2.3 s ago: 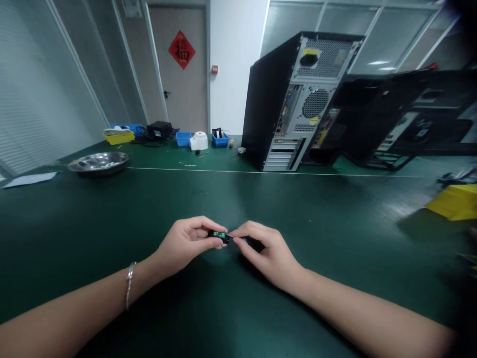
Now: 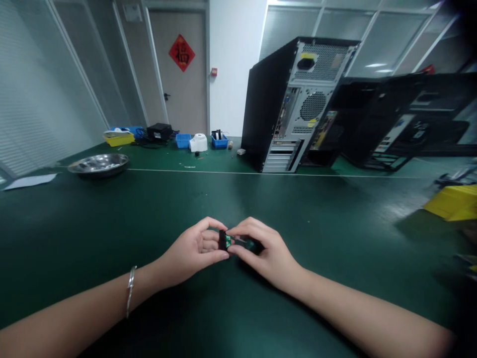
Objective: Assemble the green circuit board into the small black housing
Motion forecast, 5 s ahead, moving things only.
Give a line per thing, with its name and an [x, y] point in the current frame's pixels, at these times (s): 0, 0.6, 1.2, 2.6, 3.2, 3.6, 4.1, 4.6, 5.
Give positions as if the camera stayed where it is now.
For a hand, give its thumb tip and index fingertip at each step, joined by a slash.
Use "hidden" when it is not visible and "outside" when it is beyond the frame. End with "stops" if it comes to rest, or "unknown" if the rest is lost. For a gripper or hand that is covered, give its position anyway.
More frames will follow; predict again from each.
small black housing: [223, 241] [219, 233] [171, 199] [221, 242] [225, 240] stops
small screwdriver with black and green handle: [250, 245] [250, 254] [249, 250] [244, 260] [250, 256] [249, 252] [250, 253] stops
left hand: [231, 257]/[226, 235] [223, 232]/[221, 225] [171, 197]/[174, 192] [234, 249]/[228, 240] [232, 250]/[231, 232] stops
right hand: [231, 248]/[226, 237] [229, 251]/[220, 233] [232, 249]/[225, 249] [233, 258]/[226, 248] [237, 253]/[233, 245] [234, 250]/[231, 243] [237, 252]/[232, 246] [238, 256]/[234, 249] [238, 257]/[233, 248]

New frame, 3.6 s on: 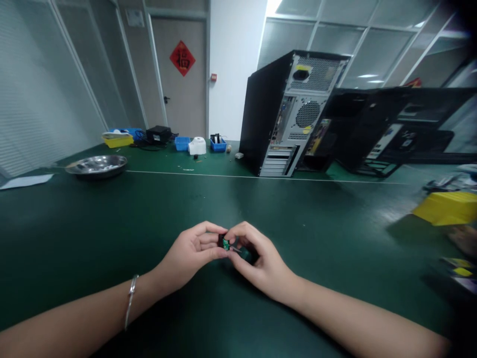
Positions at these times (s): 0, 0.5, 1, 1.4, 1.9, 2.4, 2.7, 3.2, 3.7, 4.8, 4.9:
small black housing: [222, 241] [223, 240] [224, 242] [223, 241] [223, 240] [217, 231] [183, 207] [218, 232] [214, 238] stops
green circuit board: [226, 244] [227, 244] [229, 246] [229, 247] [227, 244] [219, 228] [218, 230] [218, 232] [215, 237] stops
small screwdriver with black and green handle: [245, 254] [246, 255] [246, 257] [245, 258] [246, 255] [245, 253] [246, 249] [246, 242] stops
left hand: [229, 252]/[229, 236] [231, 252]/[228, 236] [231, 255]/[228, 235] [229, 253]/[228, 235] [231, 252]/[229, 234] [220, 233]/[225, 223] [186, 204]/[191, 199] [216, 229]/[224, 228] [222, 244]/[226, 235] [224, 250]/[228, 238] [224, 249]/[228, 238]
right hand: [231, 251]/[228, 245] [234, 253]/[230, 247] [235, 258]/[231, 250] [235, 258]/[230, 249] [233, 253]/[229, 247] [225, 253]/[220, 230] [230, 248]/[225, 230] [236, 238]/[229, 239] [231, 240]/[225, 243] [231, 243]/[224, 247] [231, 242]/[224, 247]

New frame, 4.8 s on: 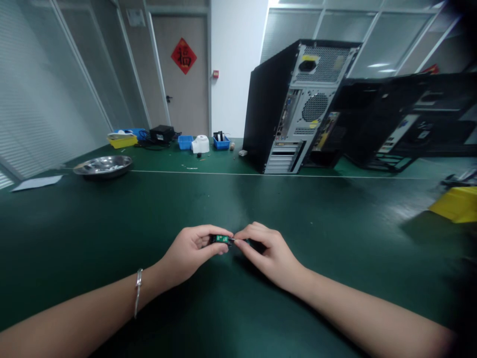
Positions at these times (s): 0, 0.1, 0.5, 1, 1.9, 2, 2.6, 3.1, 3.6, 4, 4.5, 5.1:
left hand: [230, 249]/[234, 237] [230, 249]/[234, 237] [229, 247]/[232, 235] [229, 248]/[233, 236] [225, 233]/[233, 231] [227, 239]/[231, 233] [228, 246]/[216, 236] [227, 242]/[226, 233] stops

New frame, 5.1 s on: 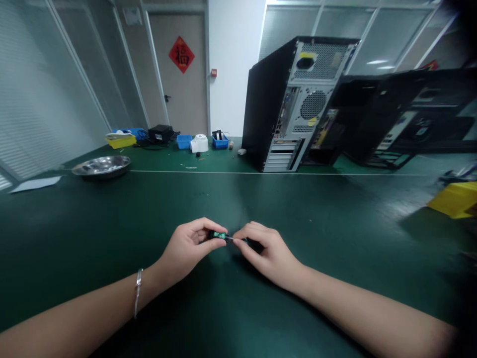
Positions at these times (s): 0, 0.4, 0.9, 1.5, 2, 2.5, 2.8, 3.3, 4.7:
small black housing: [218, 236] [222, 241] [228, 270] [224, 257] [224, 240] [227, 241] [227, 240] [220, 234] [219, 235]
green circuit board: [220, 235] [220, 237] [225, 248] [232, 263] [233, 241] [232, 241] [232, 241] [218, 232] [219, 235]
left hand: [226, 243]/[225, 234] [224, 242]/[226, 238] [234, 272]/[242, 274] [236, 274]/[221, 249] [229, 252]/[229, 235] [237, 258]/[233, 234] [236, 252]/[234, 232] [222, 233]/[229, 226] [226, 242]/[227, 234]
right hand: [236, 241]/[231, 247] [238, 236]/[234, 240] [238, 235]/[234, 241] [237, 270]/[229, 257] [233, 250]/[234, 241] [231, 249]/[233, 240] [234, 246]/[235, 240] [236, 242]/[233, 234] [239, 237]/[231, 240]

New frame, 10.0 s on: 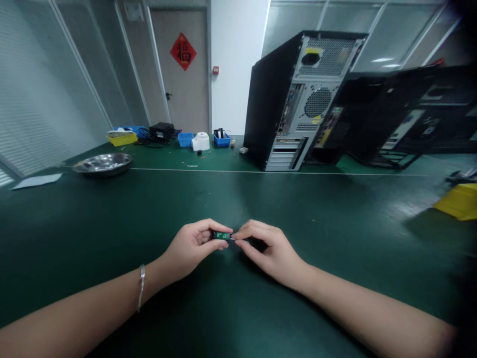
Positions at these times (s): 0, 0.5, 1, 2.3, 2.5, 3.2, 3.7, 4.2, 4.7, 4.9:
left hand: [229, 244]/[231, 233] [229, 245]/[231, 233] [230, 245]/[231, 233] [223, 236]/[226, 225] [225, 239]/[227, 230] [228, 240]/[229, 233] [228, 239]/[229, 231] [226, 233]/[230, 229] stops

